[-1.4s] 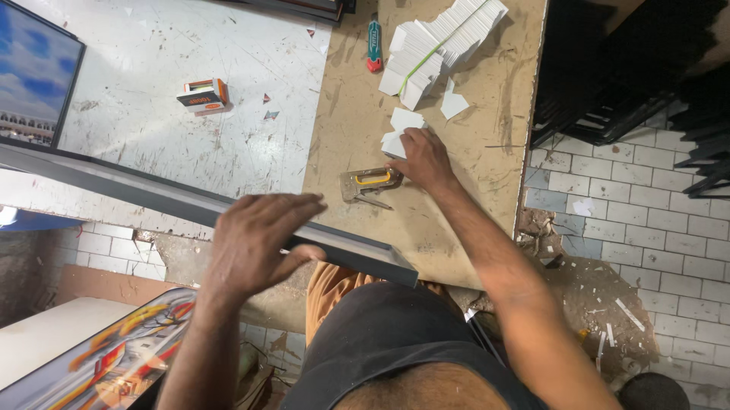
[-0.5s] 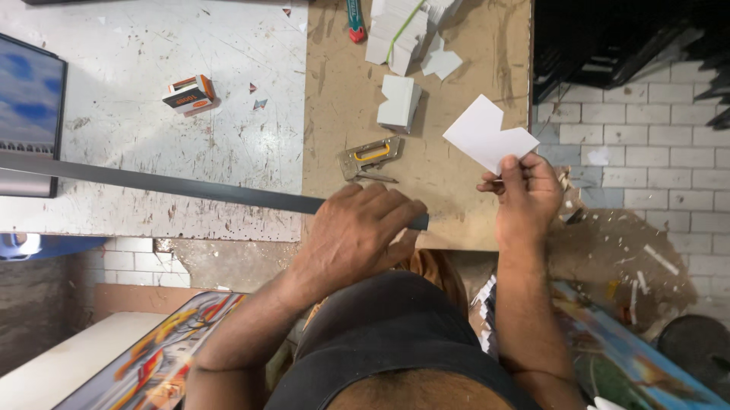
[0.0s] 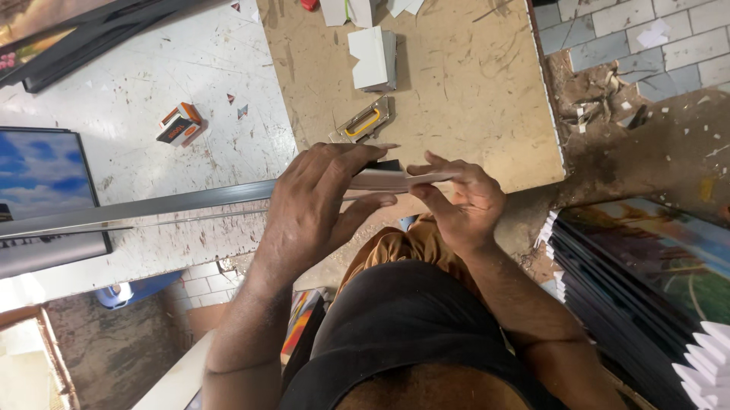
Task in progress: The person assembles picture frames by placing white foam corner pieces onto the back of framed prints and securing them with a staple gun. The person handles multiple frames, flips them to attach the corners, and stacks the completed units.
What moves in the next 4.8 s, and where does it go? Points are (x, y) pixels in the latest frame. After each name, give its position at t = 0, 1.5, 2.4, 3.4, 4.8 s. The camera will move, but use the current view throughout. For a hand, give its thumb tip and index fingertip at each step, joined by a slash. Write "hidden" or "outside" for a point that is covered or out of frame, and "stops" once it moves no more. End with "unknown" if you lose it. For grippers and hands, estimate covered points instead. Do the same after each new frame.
black-framed print of a house and autumn trees: (194, 207) (196, 207) (208, 238) (196, 238) (158, 249)
metal staple gun with yellow grip: (363, 122) (363, 122) (381, 191) (358, 163) (350, 162)
white notched corner piece: (399, 178) (388, 212) (361, 254) (363, 255) hidden
left hand: (392, 202)/(375, 147) (386, 226)/(389, 191) (372, 265)/(366, 247) (375, 270)/(362, 248) (227, 231)/(208, 222)
right hand: (416, 186)/(431, 172) (367, 197)/(380, 204) (396, 196)/(400, 197) (367, 186)/(360, 164) (351, 193)/(371, 173)

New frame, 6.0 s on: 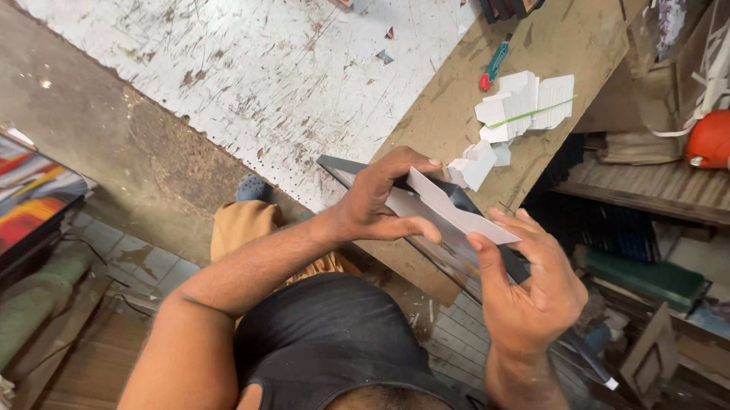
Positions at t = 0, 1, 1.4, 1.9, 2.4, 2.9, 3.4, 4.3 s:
black-framed print of a house and autumn trees: (462, 253) (419, 239) (423, 256) (401, 258) (397, 236) (392, 239) (416, 261) (624, 187)
metal staple gun with yellow grip: (430, 200) (430, 200) (430, 200) (415, 203) (403, 276) (387, 288) (414, 177) hidden
white notched corner piece: (459, 214) (422, 222) (392, 264) (348, 298) (351, 304) (350, 308) (353, 288) hidden
left hand: (433, 239)/(433, 165) (395, 227)/(417, 191) (367, 263)/(391, 245) (327, 294)/(351, 284) (327, 306)/(352, 292) (328, 308)/(352, 293) (336, 281)/(357, 268) (441, 164)/(424, 125)
right hand: (478, 239)/(506, 233) (438, 199)/(430, 199) (421, 207)/(416, 236) (406, 219)/(416, 200) (414, 276)/(401, 287) (394, 284)/(388, 292) (409, 197)/(423, 175) (666, 327)/(675, 316)

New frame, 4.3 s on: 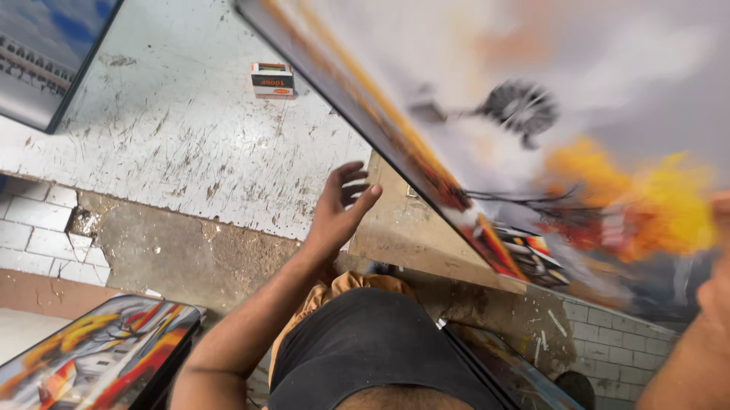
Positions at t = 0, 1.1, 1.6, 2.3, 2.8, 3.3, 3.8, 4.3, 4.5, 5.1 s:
black-framed print of a house and autumn trees: (525, 131) (325, 195) (483, 215) (521, 201) (597, 207) (606, 215) (604, 219) (564, 217) (539, 212) (479, 227)
metal staple gun with yellow grip: hidden (433, 196) (433, 196) (433, 196) (433, 196) (433, 196) (433, 196) (433, 196) (433, 196) (452, 232)
white notched corner piece: hidden (471, 158) (471, 158) (490, 168) (564, 247) (570, 248) (569, 252) (552, 283) (570, 284) (552, 298)
left hand: (374, 189)/(358, 166) (403, 211)/(400, 203) (548, 281)/(557, 261) (571, 277)/(578, 259) (601, 263)/(612, 232) (591, 250)/(606, 240) (589, 262)/(595, 250) (574, 290)/(585, 267) (569, 292)/(576, 274) (548, 307)/(550, 287)
right hand: (641, 238)/(654, 223) (450, 284)/(450, 280) (482, 199)/(494, 182) (514, 174)/(512, 172) (578, 261)/(583, 257) (565, 256)/(575, 250) (570, 263)/(573, 249) (543, 266)/(526, 279) (488, 243)/(476, 255) (470, 238)/(459, 237)

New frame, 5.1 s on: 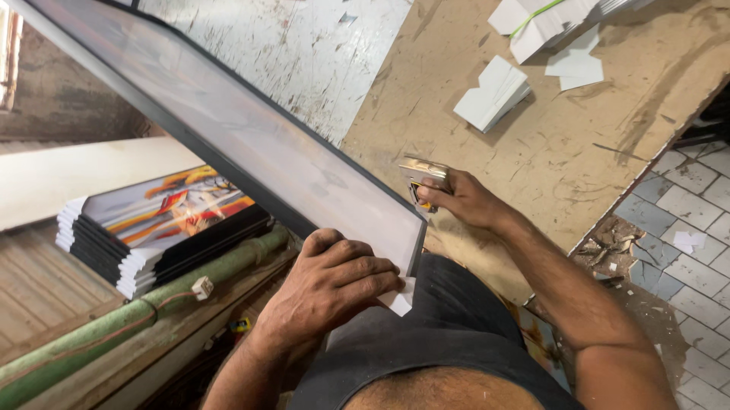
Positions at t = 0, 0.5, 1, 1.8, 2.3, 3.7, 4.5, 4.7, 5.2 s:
black-framed print of a house and autumn trees: (251, 148) (264, 153) (252, 158) (207, 149) (181, 109) (163, 156) (161, 156) (142, 158) (135, 124)
metal staple gun with yellow grip: (424, 182) (422, 276) (408, 193) (428, 174) stops
white notched corner piece: (399, 296) (387, 305) (390, 307) (395, 300) (422, 281) (41, 230) (27, 238) outside outside
white notched corner piece: hidden hidden hidden (488, 98) (677, 188) (514, 89) (462, 92) (435, 89) (138, 83)
left hand: (386, 304)/(399, 280) (376, 303)/(385, 283) (376, 310)/(385, 286) (378, 310)/(391, 278) (204, 123)/(188, 92) (153, 120)/(143, 90) (149, 129)/(136, 106) (143, 127)/(129, 102) (161, 118)/(139, 75)
right hand: (423, 192)/(423, 189) (437, 295)/(445, 266) (404, 212)/(418, 196) (486, 110)/(485, 110) (671, 245)/(672, 234) (477, 137)/(549, 122) (455, 114)/(464, 107) (447, 89)/(453, 87) (115, 97)/(124, 79)

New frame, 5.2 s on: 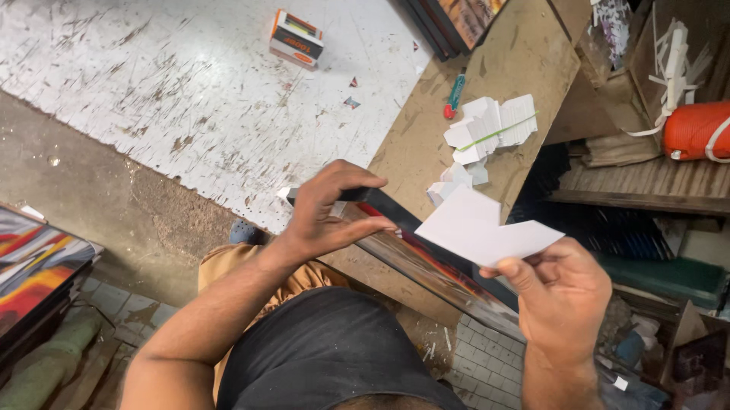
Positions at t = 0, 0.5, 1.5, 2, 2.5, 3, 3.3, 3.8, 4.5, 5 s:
black-framed print of a house and autumn trees: (439, 260) (362, 241) (325, 221) (374, 277) (388, 300) (379, 288) (380, 294) (412, 295) (488, 326) (551, 379)
metal staple gun with yellow grip: (409, 237) (409, 237) (409, 237) (411, 238) (385, 254) (370, 326) (377, 301) (413, 209) (397, 242) (397, 242)
white notched corner piece: (283, 194) (241, 180) (268, 178) (284, 179) (298, 195) (300, 192) (297, 194) (328, 188) hidden hidden
white notched corner piece: (620, 384) hidden hidden hidden hidden hidden hidden hidden outside hidden
white notched corner piece: (481, 230) (374, 214) (371, 270) (314, 316) (332, 333) (332, 341) (332, 337) (333, 319) (392, 252) (538, 381)
left hand: (392, 234)/(381, 181) (367, 224)/(332, 168) (343, 268)/(366, 244) (294, 310)/(320, 299) (311, 335)/(333, 320) (313, 339)/(333, 321) (312, 335)/(332, 319) (319, 312)/(332, 301) (358, 228)/(364, 207) (561, 331)/(584, 319)
right hand: (505, 256)/(515, 241) (399, 235)/(413, 227) (378, 237)/(375, 261) (408, 254)/(413, 236) (397, 267)/(391, 265) (372, 323)/(407, 344) (383, 289)/(402, 314) (400, 234)/(414, 221) (551, 378)/(566, 372) outside

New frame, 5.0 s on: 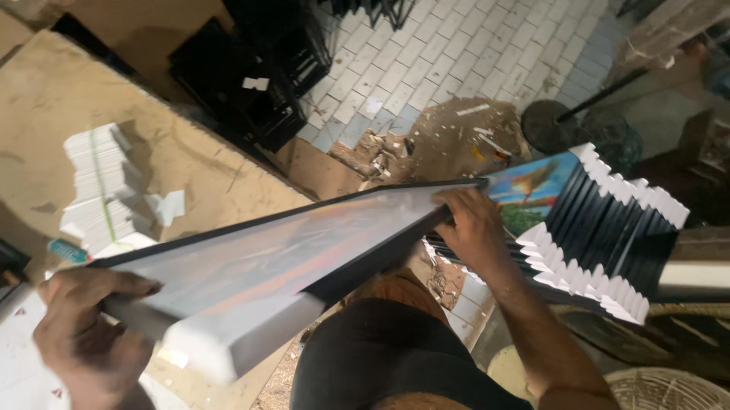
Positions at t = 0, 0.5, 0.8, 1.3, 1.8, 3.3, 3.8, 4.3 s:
black-framed print of a house and autumn trees: (291, 251) (425, 213) (462, 200) (518, 209) (523, 214) hidden hidden hidden
white notched corner piece: (237, 336) (383, 170) (468, 155) (576, 173) (592, 175) hidden hidden hidden
left hand: (166, 308)/(139, 285) (439, 241)/(452, 224) (440, 237)/(456, 209) (349, 271)/(339, 252) (336, 269)/(323, 253) (173, 370)/(114, 369) (175, 386)/(106, 381) (91, 389)/(74, 385)
right hand: (429, 226)/(435, 192) (443, 254)/(455, 234) (487, 235)/(494, 236) (532, 222)/(539, 221) (547, 215)/(552, 219) (176, 188)/(181, 191) outside (99, 219)/(105, 234)

